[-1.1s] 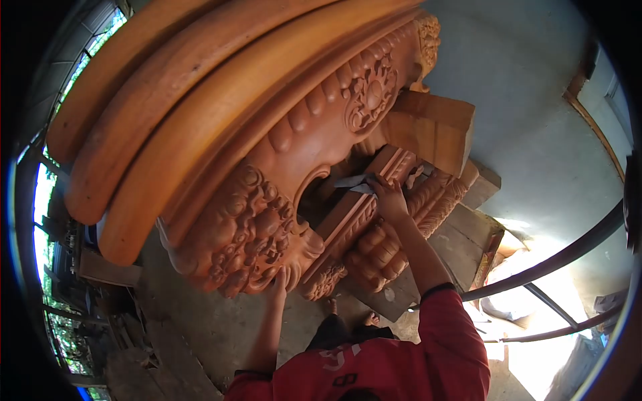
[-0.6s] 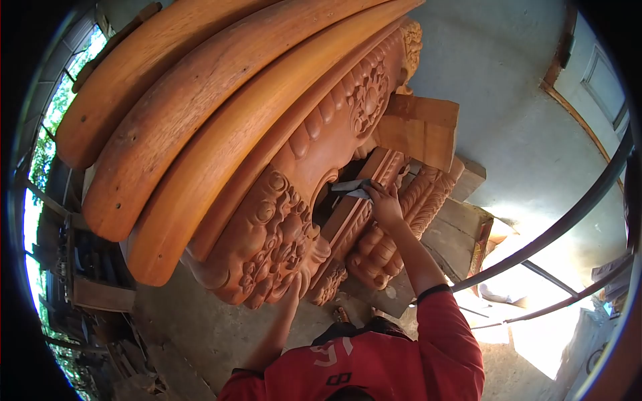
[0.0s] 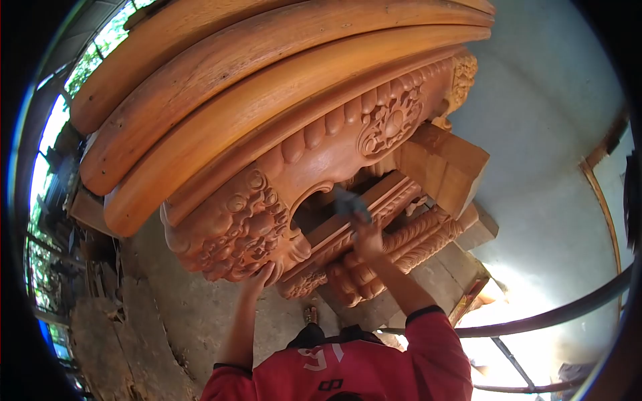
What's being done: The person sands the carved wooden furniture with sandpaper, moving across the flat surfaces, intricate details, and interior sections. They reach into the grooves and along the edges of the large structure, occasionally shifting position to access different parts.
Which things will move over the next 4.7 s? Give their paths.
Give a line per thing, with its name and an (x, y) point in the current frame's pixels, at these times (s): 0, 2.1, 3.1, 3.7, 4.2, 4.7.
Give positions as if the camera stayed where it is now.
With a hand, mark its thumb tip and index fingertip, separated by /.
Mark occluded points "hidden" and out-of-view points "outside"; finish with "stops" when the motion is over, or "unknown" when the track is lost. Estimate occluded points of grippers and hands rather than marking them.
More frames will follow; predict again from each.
folded blue-gray sandpaper: (351, 206) (307, 168) (366, 109) (363, 138) (362, 116) (316, 132)
left hand: (271, 261)/(269, 271) (264, 263)/(257, 253) (265, 263)/(257, 253) (266, 261)/(257, 254) stops
right hand: (360, 229)/(353, 214) (314, 202)/(310, 179) (354, 159)/(362, 124) (369, 165)/(365, 137) (367, 154)/(369, 128) (340, 163)/(325, 135)

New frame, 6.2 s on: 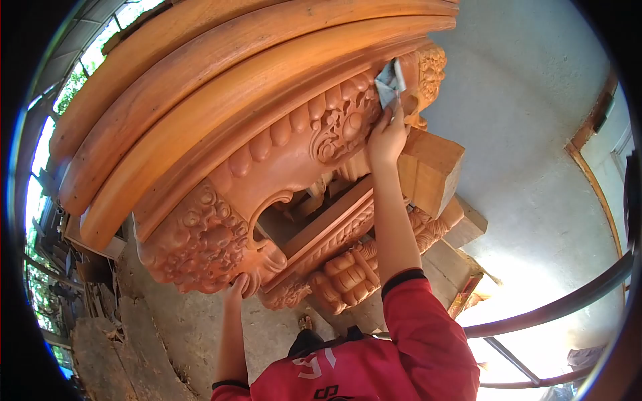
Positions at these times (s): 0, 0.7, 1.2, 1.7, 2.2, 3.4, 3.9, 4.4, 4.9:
folded blue-gray sandpaper: (389, 84) (386, 73) (408, 77) (421, 78) (352, 127) (407, 236) (402, 239) (419, 233) (411, 242)
left hand: (242, 272)/(237, 270) (240, 273)/(240, 280) (241, 274)/(239, 281) (241, 273)/(238, 284) (242, 276)/(239, 280) (351, 290)/(345, 265) stops
right hand: (382, 120)/(391, 97) (384, 106)/(391, 87) (401, 96)/(407, 87) (398, 105)/(405, 89) (363, 161)/(359, 142) (406, 253)/(405, 238) (407, 256)/(404, 241) (421, 254)/(423, 240) (415, 263)/(413, 246)

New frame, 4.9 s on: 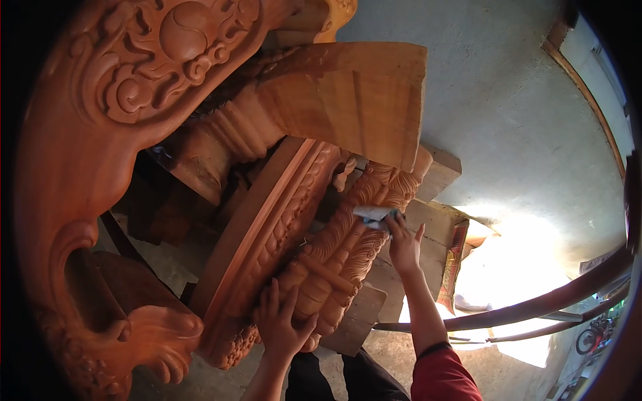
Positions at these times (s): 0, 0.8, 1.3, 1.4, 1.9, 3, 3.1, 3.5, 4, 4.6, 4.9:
folded blue-gray sandpaper: (377, 217) (329, 279) (315, 313) (332, 289) (318, 304) (291, 317) (294, 328) (305, 391) (267, 323) (287, 331) (267, 325)
left hand: (314, 317)/(295, 289) (315, 319)/(272, 284) (300, 326)/(261, 302) (299, 327)/(259, 303) (296, 328)/(258, 306) (297, 339)/(251, 318) (298, 345)/(249, 322) (307, 399)/(297, 382) (283, 342)/(269, 325) (306, 339)/(291, 326) (291, 329)/(277, 315)
right hand: (392, 243)/(383, 221) (342, 313)/(328, 289) (345, 332)/(324, 318) (353, 318)/(338, 299) (342, 331)/(325, 316) (315, 339)/(298, 328) (319, 351)/(301, 340) (319, 395)/(305, 391) (305, 290)/(306, 265) stops

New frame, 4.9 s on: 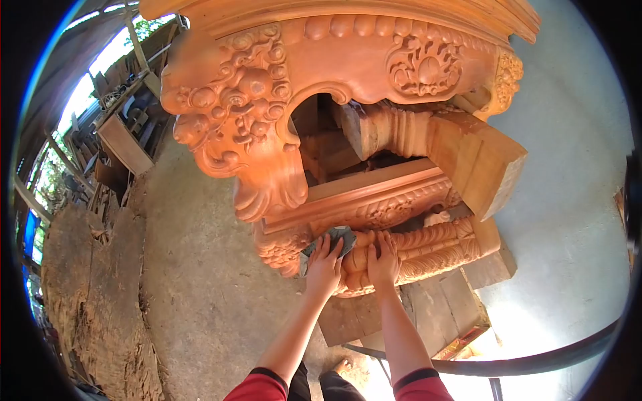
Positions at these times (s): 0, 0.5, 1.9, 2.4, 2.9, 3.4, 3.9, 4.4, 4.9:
folded blue-gray sandpaper: (329, 247) (241, 257) (289, 309) (303, 313) (287, 53) (331, 36) (357, 59) (460, 43) (478, 81)
left hand: (340, 262)/(342, 245) (262, 260)/(252, 245) (285, 320)/(288, 312) (278, 325)/(275, 309) (213, 139)/(163, 92) (213, 133)/(173, 99) (199, 132)/(176, 117) (186, 131)/(175, 115) (186, 134)/(174, 119)
right hand: (372, 248)/(381, 234) (371, 246)/(380, 233) (334, 278)/(343, 257) (323, 316)/(329, 297) (271, 75)/(280, 37) (301, 75)/(300, 35) (367, 85)/(344, 50) (451, 60)/(455, 38) (447, 88)/(463, 72)

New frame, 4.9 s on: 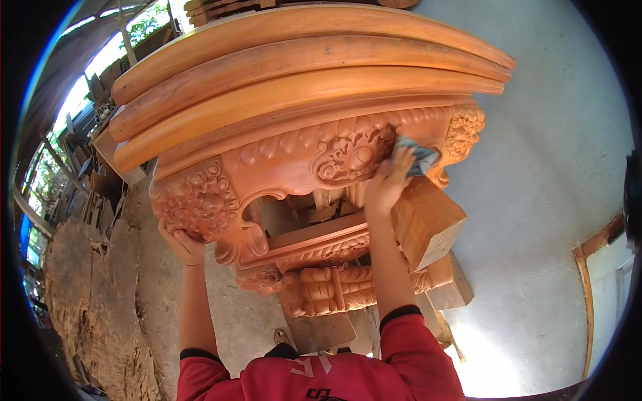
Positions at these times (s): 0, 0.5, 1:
folded blue-gray sandpaper: (415, 157) (416, 73) (297, 71)
right hand: (382, 167)/(400, 149) (377, 85)/(397, 58) (270, 96)/(268, 60)

